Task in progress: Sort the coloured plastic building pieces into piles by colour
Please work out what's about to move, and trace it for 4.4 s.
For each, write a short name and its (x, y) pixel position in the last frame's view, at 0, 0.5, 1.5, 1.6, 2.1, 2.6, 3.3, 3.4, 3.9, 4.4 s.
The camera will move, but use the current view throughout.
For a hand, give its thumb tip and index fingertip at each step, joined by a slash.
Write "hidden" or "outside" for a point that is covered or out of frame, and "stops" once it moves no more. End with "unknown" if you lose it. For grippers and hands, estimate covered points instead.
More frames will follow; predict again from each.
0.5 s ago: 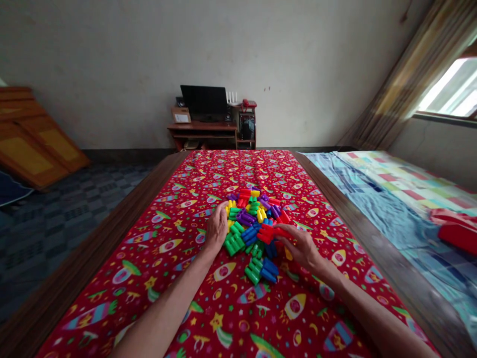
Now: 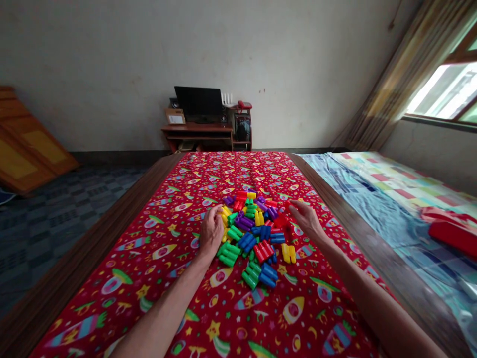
red building piece: hidden (274, 202) (274, 202) (274, 202) (274, 202) (274, 202) (274, 202) (274, 202) (298, 191) (296, 193)
purple building piece: (272, 213) (272, 213) (278, 206) (278, 206) (284, 192) hidden hidden hidden hidden hidden
left hand: (218, 215)/(223, 208) (218, 216)/(223, 208) (218, 217)/(223, 210) (219, 217)/(223, 210) (219, 215)/(222, 208) (242, 222)/(245, 221) (236, 218)/(242, 217) stops
right hand: (287, 206)/(283, 205) (286, 199)/(285, 200) (281, 216)/(285, 221) (286, 205)/(293, 212) (291, 191)/(295, 200) (257, 215)/(259, 216) (270, 205)/(269, 201) (273, 202)/(272, 197) (292, 190)/(288, 188) (245, 196)/(242, 196)

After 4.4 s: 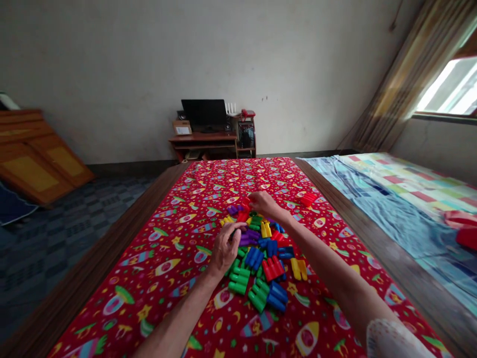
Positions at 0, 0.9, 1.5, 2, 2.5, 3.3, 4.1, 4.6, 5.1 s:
red building piece: (247, 203) (301, 202) hidden hidden hidden hidden hidden hidden hidden
red building piece: (243, 215) (242, 215) (245, 214) (245, 214) (250, 213) (261, 221) (240, 247) (240, 241) (301, 201)
left hand: (239, 229)/(246, 228) (236, 230)/(246, 233) (235, 230)/(245, 234) (235, 230)/(244, 233) (236, 230)/(245, 234) (233, 226)/(234, 214) (236, 225)/(239, 228) (219, 216)/(223, 220) (222, 221)/(227, 218)
right hand: (250, 205)/(248, 204) (248, 215)/(239, 215) (287, 197)/(281, 195) (275, 198)/(269, 194) (251, 213)/(243, 207) (265, 217)/(251, 208) (243, 240)/(231, 242) (239, 233)/(240, 238) (301, 194)/(298, 196)

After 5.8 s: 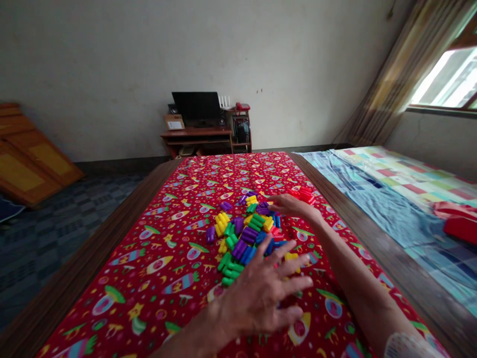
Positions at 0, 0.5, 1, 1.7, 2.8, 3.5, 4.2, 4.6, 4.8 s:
pile of coloured building pieces: (249, 238) (233, 227) (227, 227) (230, 221) stops
red building piece: hidden hidden (233, 224) (238, 229) (238, 229) (237, 219) (295, 191) hidden hidden
red building piece: (277, 235) (277, 235) (261, 231) (293, 196) hidden hidden hidden hidden hidden
left hand: (293, 301)/(303, 279) (262, 253)/(264, 240) (232, 225)/(231, 211) (192, 214)/(200, 207) (234, 240)/(232, 216) (233, 230)/(228, 213) stops
right hand: (267, 207)/(264, 202) (256, 210)/(251, 209) (263, 235)/(259, 230) (292, 185)/(290, 188) (284, 194)/(284, 192) (243, 220)/(240, 221) (297, 196)/(298, 193) (272, 205)/(272, 202) (279, 206)/(275, 202)

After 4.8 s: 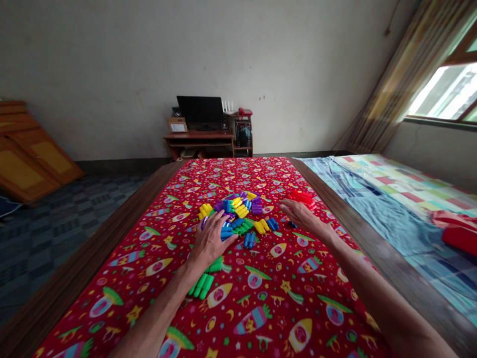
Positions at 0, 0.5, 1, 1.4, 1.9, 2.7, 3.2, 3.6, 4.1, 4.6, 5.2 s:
blue building piece: (292, 225) (279, 245) stops
purple building piece: hidden hidden hidden (256, 201) (250, 198) (269, 202) (266, 201) stops
purple building piece: (256, 209) (256, 209) (256, 209) (256, 209) (256, 209) (256, 209) (256, 209) (259, 222) (275, 199) (276, 201) (277, 204)
right hand: (281, 210)/(276, 206) (276, 213)/(272, 200) (291, 199)/(291, 192) (293, 196)/(295, 188) (246, 200)/(244, 196) (267, 208)/(262, 209) (267, 197)/(265, 199) (259, 229)/(255, 224) (270, 198)/(267, 198) (253, 202)/(253, 205) (239, 203)/(238, 203)

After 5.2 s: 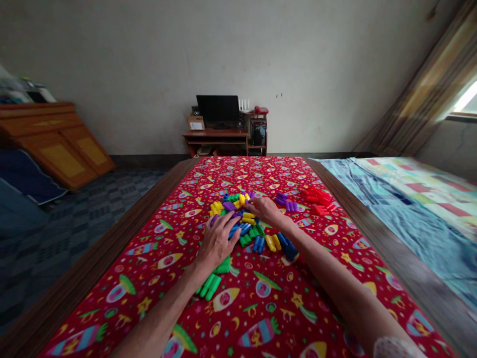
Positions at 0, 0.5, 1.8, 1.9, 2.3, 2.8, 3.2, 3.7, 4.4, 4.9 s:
purple building piece: hidden (249, 202) (278, 197) (274, 197) hidden hidden hidden hidden hidden hidden
purple building piece: hidden hidden (238, 219) (238, 219) (236, 218) (278, 196) (277, 197) hidden hidden hidden
purple building piece: (229, 206) (229, 206) (229, 206) (229, 206) (229, 206) (229, 206) (230, 210) (269, 191) hidden hidden
left hand: (240, 228)/(242, 218) (240, 228)/(242, 218) (230, 224)/(233, 228) (227, 225)/(231, 229) (221, 227)/(228, 225) (226, 226)/(234, 224) (226, 226)/(231, 228) (227, 227)/(233, 229) stops
right hand: (251, 203)/(250, 202) (248, 208)/(247, 200) (274, 194)/(272, 193) (265, 196)/(262, 197) (239, 222)/(232, 215) (280, 193)/(278, 191) (237, 208)/(233, 207) (271, 192)/(267, 193) (255, 199)/(246, 196) (256, 196)/(255, 193)

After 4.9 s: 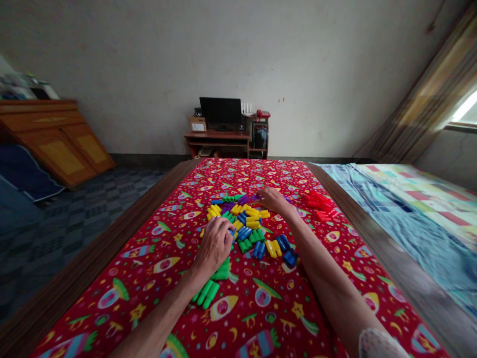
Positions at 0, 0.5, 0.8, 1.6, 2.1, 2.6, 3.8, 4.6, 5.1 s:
pile of coloured building pieces: (241, 229) (241, 229) (241, 229) (241, 229) (241, 229) (241, 229) (241, 229) (232, 241) (234, 236)
blue building piece: (290, 258) (290, 258) (290, 258) (290, 258) (290, 258) (290, 258) (290, 258) (256, 263) (258, 260)
purple building piece: (244, 200) (244, 200) (244, 200) (257, 193) (287, 197) hidden hidden hidden hidden
purple building piece: hidden hidden hidden hidden hidden hidden (218, 225) (221, 218) (292, 200)
left hand: (228, 230)/(235, 233) (228, 231)/(234, 233) (228, 231)/(234, 233) (228, 231)/(234, 233) (228, 232)/(235, 232) (228, 231)/(235, 233) (195, 214)/(203, 212) (217, 217)/(218, 221) (212, 235)/(212, 234)
right hand: (257, 200)/(256, 197) (283, 197)/(287, 196) (292, 204)/(290, 201) (260, 196)/(255, 195) (290, 193)/(287, 194) (225, 209)/(224, 208) (280, 220)/(275, 216) (244, 231)/(234, 218) (291, 199)/(289, 199)

